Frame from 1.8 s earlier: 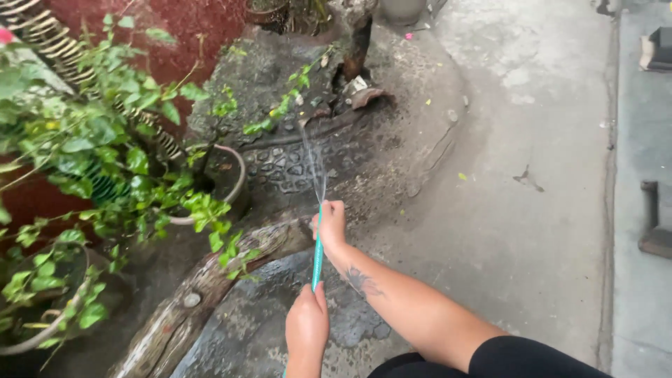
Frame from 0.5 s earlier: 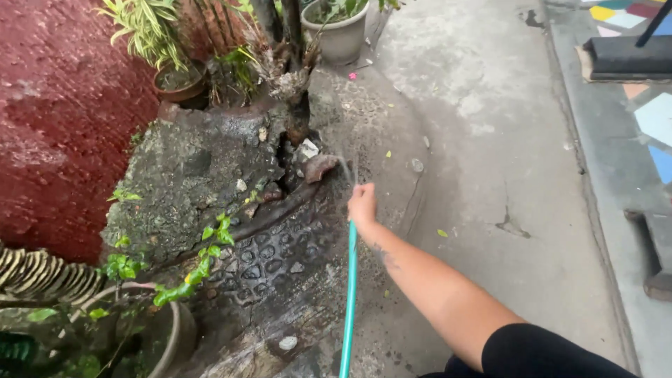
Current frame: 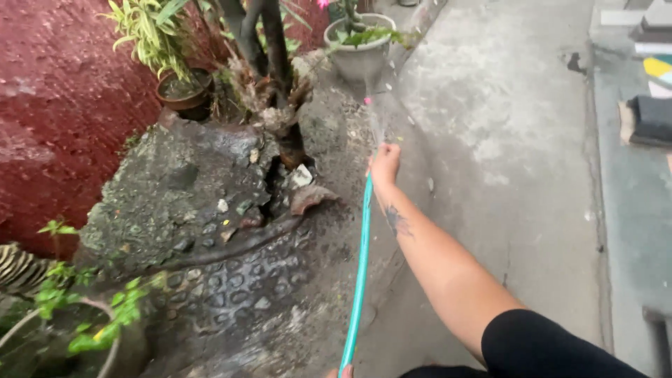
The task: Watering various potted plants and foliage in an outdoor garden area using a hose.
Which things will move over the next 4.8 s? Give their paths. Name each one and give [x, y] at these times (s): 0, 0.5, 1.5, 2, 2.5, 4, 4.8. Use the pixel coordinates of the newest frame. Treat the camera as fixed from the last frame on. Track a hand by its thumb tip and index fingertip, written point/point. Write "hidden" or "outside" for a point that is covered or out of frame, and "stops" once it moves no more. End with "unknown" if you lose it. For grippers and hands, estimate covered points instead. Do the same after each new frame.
turquoise garden hose: [362, 268] [397, 244] [403, 244] [405, 247] [405, 243] [404, 237] [388, 260]
right hand: [384, 145]/[381, 148] [412, 127]/[410, 134] [420, 127]/[420, 135] [426, 137]/[426, 143] [427, 132]/[426, 138] [406, 122]/[403, 128] [365, 155]/[362, 155]

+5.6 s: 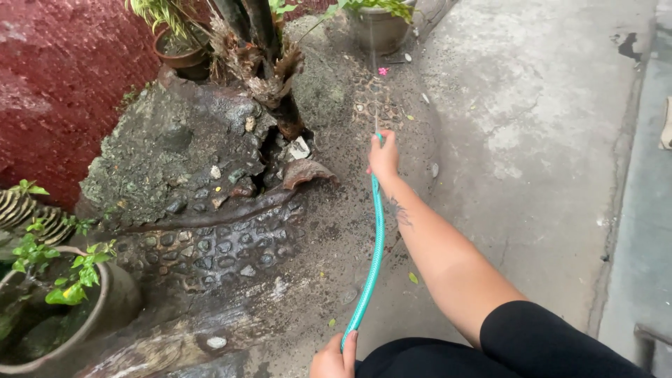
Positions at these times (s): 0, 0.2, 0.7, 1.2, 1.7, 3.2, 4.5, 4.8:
turquoise garden hose: [379, 248] [383, 251] [385, 256] [382, 258] [379, 256] [404, 233] [414, 144] [422, 142]
left hand: [354, 331]/[351, 349] [356, 334]/[353, 351] [359, 342]/[355, 359] [358, 347]/[350, 369] [355, 343]/[350, 368] [378, 291]/[376, 308] unknown
right hand: [376, 136]/[377, 136] [385, 139]/[387, 138] [385, 136]/[386, 137] [374, 143]/[374, 144] [380, 136]/[379, 135] [410, 132]/[412, 130] [532, 52]/[535, 48] [465, 39]/[470, 35]

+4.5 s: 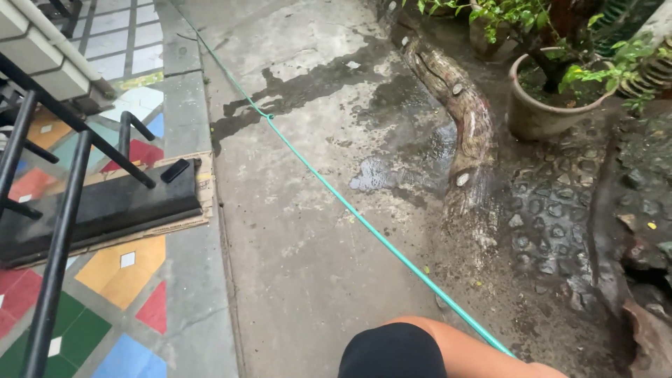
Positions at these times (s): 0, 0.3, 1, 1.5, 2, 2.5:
turquoise garden hose: [404, 260] [413, 263] [419, 255] [424, 260] [427, 260] [430, 269]
right hand: [593, 219]/[601, 213] [513, 161]/[522, 157] [457, 152]/[459, 151] [467, 159]/[467, 158] [472, 154]/[472, 154] [480, 164]/[481, 165]

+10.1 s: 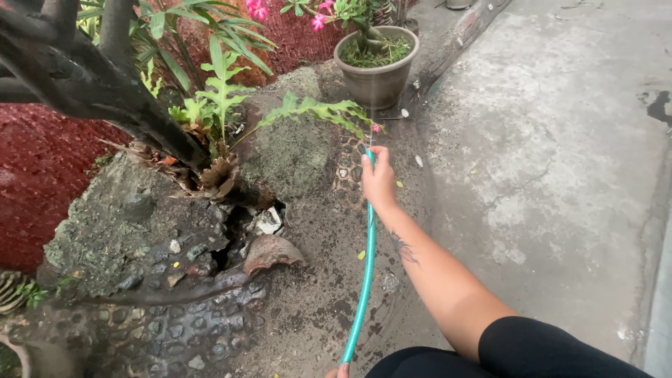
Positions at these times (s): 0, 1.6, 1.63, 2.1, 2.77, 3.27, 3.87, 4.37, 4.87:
turquoise garden hose: [368, 275] [368, 287] [368, 287] [370, 287] [363, 289] [363, 291] [382, 286] [375, 284] [374, 282]
right hand: [368, 157]/[370, 153] [274, 220]/[273, 215] [273, 221]/[273, 218] [295, 213]/[297, 211] [294, 193]/[292, 191] [293, 191]/[291, 189] [331, 203]/[335, 203] [350, 185]/[348, 182] [357, 179]/[355, 177]

